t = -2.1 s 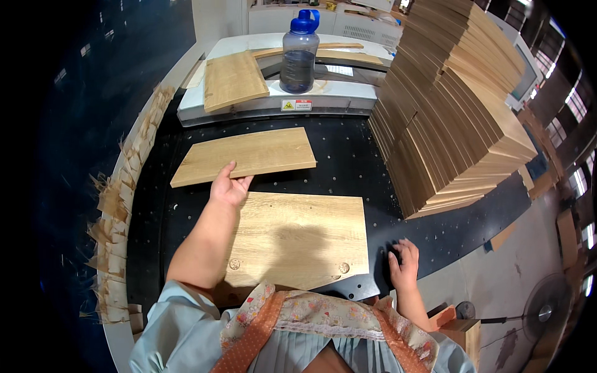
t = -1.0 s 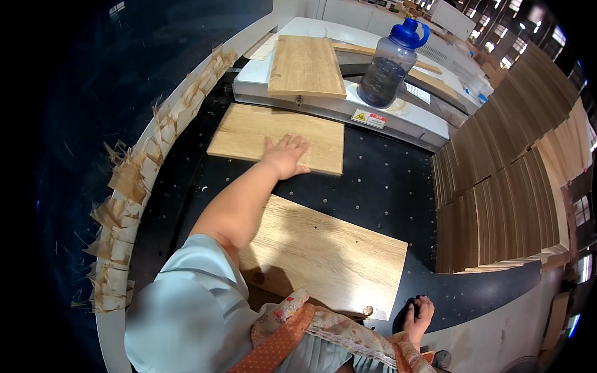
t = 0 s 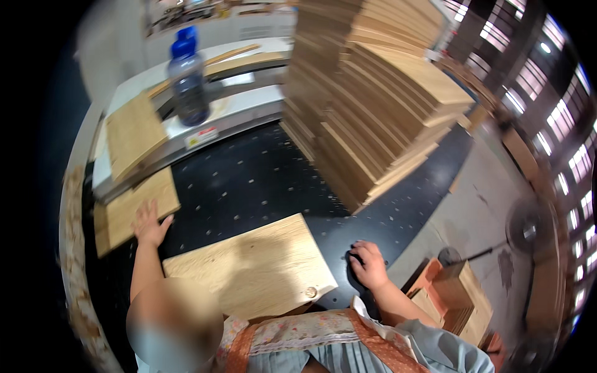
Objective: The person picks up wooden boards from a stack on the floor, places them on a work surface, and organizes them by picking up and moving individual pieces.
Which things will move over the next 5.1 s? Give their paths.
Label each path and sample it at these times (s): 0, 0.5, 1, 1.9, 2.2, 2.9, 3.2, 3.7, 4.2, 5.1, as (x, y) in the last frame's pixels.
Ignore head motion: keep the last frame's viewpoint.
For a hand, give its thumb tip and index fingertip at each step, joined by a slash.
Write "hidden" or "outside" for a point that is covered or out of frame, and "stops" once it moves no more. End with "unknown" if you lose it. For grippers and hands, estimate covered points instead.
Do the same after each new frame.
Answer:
light oak wooden board: (136, 210) (136, 209) (98, 239) hidden hidden hidden hidden hidden hidden hidden
pair of drilled wooden boards: (250, 269) (250, 269) (243, 283) (241, 294) (247, 290) (245, 294) (247, 297) (298, 289) (349, 281) (397, 300)
left hand: (171, 220)/(153, 200) (164, 229)/(153, 213) (188, 309)/(166, 290) (186, 330)/(168, 315) (194, 331)/(176, 311) (217, 359)/(193, 338) (219, 365)/(195, 341) (233, 342)/(226, 316) (278, 305)/(291, 278) (353, 267)/(371, 241)
right hand: (353, 259)/(354, 253) (343, 256)/(346, 246) (318, 293)/(317, 256) (316, 308)/(314, 270) (328, 306)/(323, 271) (328, 300)/(317, 279) (329, 299)/(318, 280) (372, 302)/(377, 290) (413, 266)/(401, 265) (424, 322)/(415, 313)

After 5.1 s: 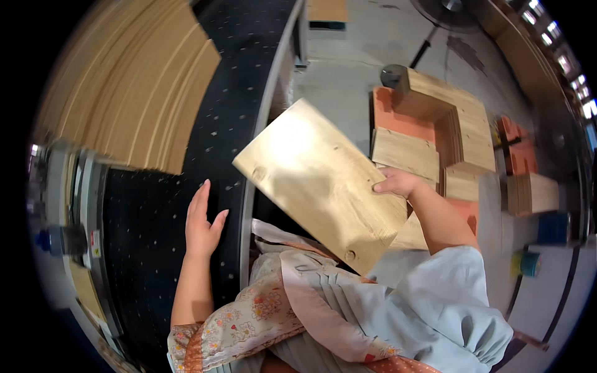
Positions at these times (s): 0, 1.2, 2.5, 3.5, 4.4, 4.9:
pair of drilled wooden boards: (325, 185) (409, 153) hidden hidden hidden hidden
light oak wooden board: hidden hidden hidden (66, 107) (128, 284) (112, 291)
left hand: (223, 214)/(207, 182) (237, 214)/(240, 185) (235, 294)/(209, 276) (197, 301)/(183, 282) (160, 330)/(144, 307) (148, 329)/(134, 313)
right hand: (373, 190)/(361, 182) (398, 168)/(389, 169) (64, 101)/(68, 73) (124, 149)/(116, 107) (208, 245)/(186, 237) (189, 271)/(169, 266)

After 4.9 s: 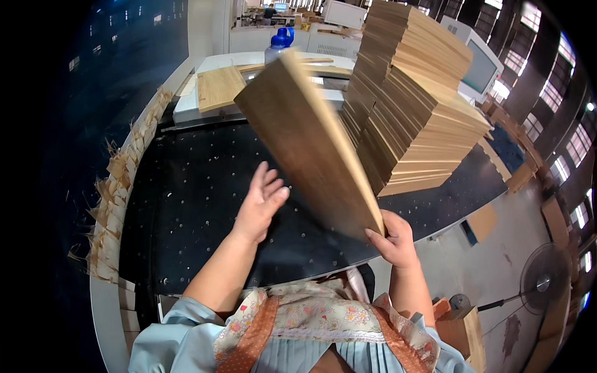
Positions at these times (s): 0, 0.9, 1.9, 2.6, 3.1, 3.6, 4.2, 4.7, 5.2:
light oak wooden board: (310, 147) (274, 171) (272, 177) (267, 175) (276, 182) (276, 182) (279, 185) (258, 178) (234, 173)
left hand: (284, 188)/(271, 165) (276, 213)/(284, 185) (240, 212)/(251, 190) (240, 206)/(254, 190) (251, 212)/(264, 197) (250, 210)/(263, 193) (243, 215)/(263, 203) (221, 210)/(232, 194) (212, 202)/(214, 188)
right hand: (370, 233)/(369, 216) (376, 222)/(363, 209) (351, 207)/(345, 208) (309, 235)/(305, 223) (309, 238)/(308, 226) (313, 240)/(313, 227) (326, 215)/(316, 211) (318, 180)/(320, 167) (304, 160)/(310, 149)

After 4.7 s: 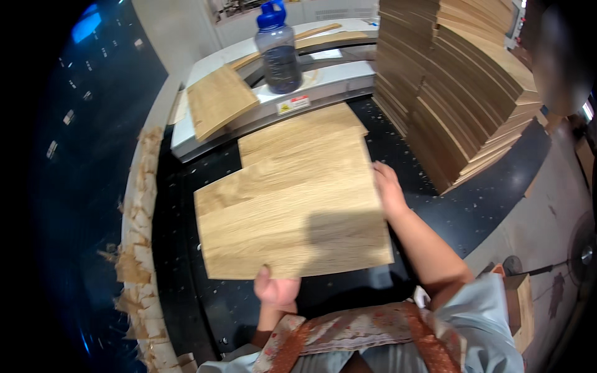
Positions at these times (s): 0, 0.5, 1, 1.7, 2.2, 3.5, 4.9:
light oak wooden board: (300, 131) (310, 132) (347, 236) (342, 248) (336, 290) stops
light oak wooden board: (294, 213) (262, 210) (256, 192) (257, 179) (244, 170) (215, 171) hidden
light oak wooden board: hidden hidden (496, 57) (496, 57) (496, 57) hidden (513, 80)
left hand: (260, 270)/(268, 240) (247, 257)/(244, 235) (244, 204)/(251, 196) (302, 190)/(281, 168) (278, 186)/(265, 164) (249, 179)/(229, 166) (336, 227)/(324, 204)
right hand: (366, 188)/(366, 171) (342, 160)/(346, 143) (398, 270)/(404, 243) (404, 281)/(410, 257) (407, 278)/(411, 256) (406, 282)/(410, 259) (548, 111)/(540, 106)

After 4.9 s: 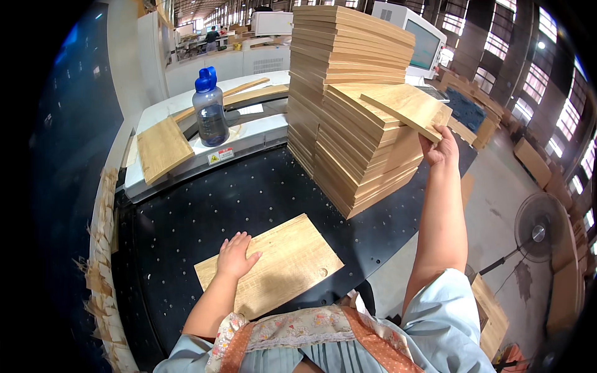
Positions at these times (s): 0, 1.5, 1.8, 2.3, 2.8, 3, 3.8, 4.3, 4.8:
light oak wooden board: (407, 107) (271, 184) (258, 187) (244, 197) (261, 189) (269, 161) (202, 221) (204, 221) (208, 228)
left hand: (258, 255)/(247, 238) (230, 279)/(236, 258) (219, 275)/(222, 251) (198, 269)/(207, 245) (204, 255)/(215, 237) (199, 246)/(200, 224) (199, 247)/(225, 227) (201, 247)/(226, 226) (203, 244)/(221, 226)
right hand: (436, 124)/(429, 122) (306, 256)/(297, 229) (301, 237)/(290, 220) (288, 223)/(275, 210) (300, 227)/(289, 205) (290, 236)/(287, 212) (267, 272)/(240, 259) (265, 275)/(242, 258) (276, 244)/(251, 235)

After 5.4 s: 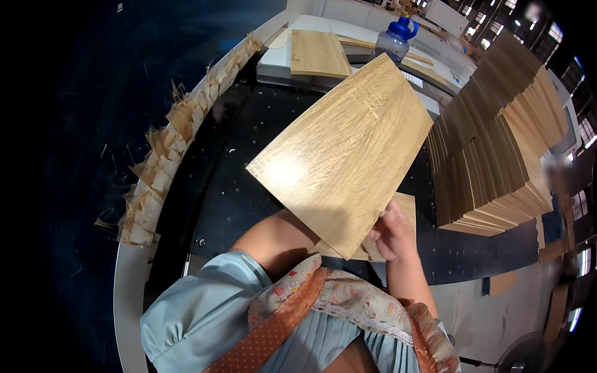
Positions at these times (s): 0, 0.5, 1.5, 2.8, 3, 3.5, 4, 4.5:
light oak wooden board: (345, 157) (411, 146) (447, 151) (392, 155) (389, 152) (401, 146) (389, 146) (342, 156)
left hand: (340, 147)/(372, 147) (316, 138)/(341, 155) (346, 203)/(337, 202) (359, 187)/(371, 166) (346, 174)/(363, 157) (336, 167)/(353, 154) (345, 200)/(355, 185) (323, 181)/(337, 173)
right hand: (393, 209)/(375, 190) (429, 212)/(433, 180) (459, 225)/(464, 191) (426, 245)/(422, 208) (420, 243)/(419, 207) (407, 200)/(405, 165) (378, 186)/(374, 165) (372, 206)/(369, 193)

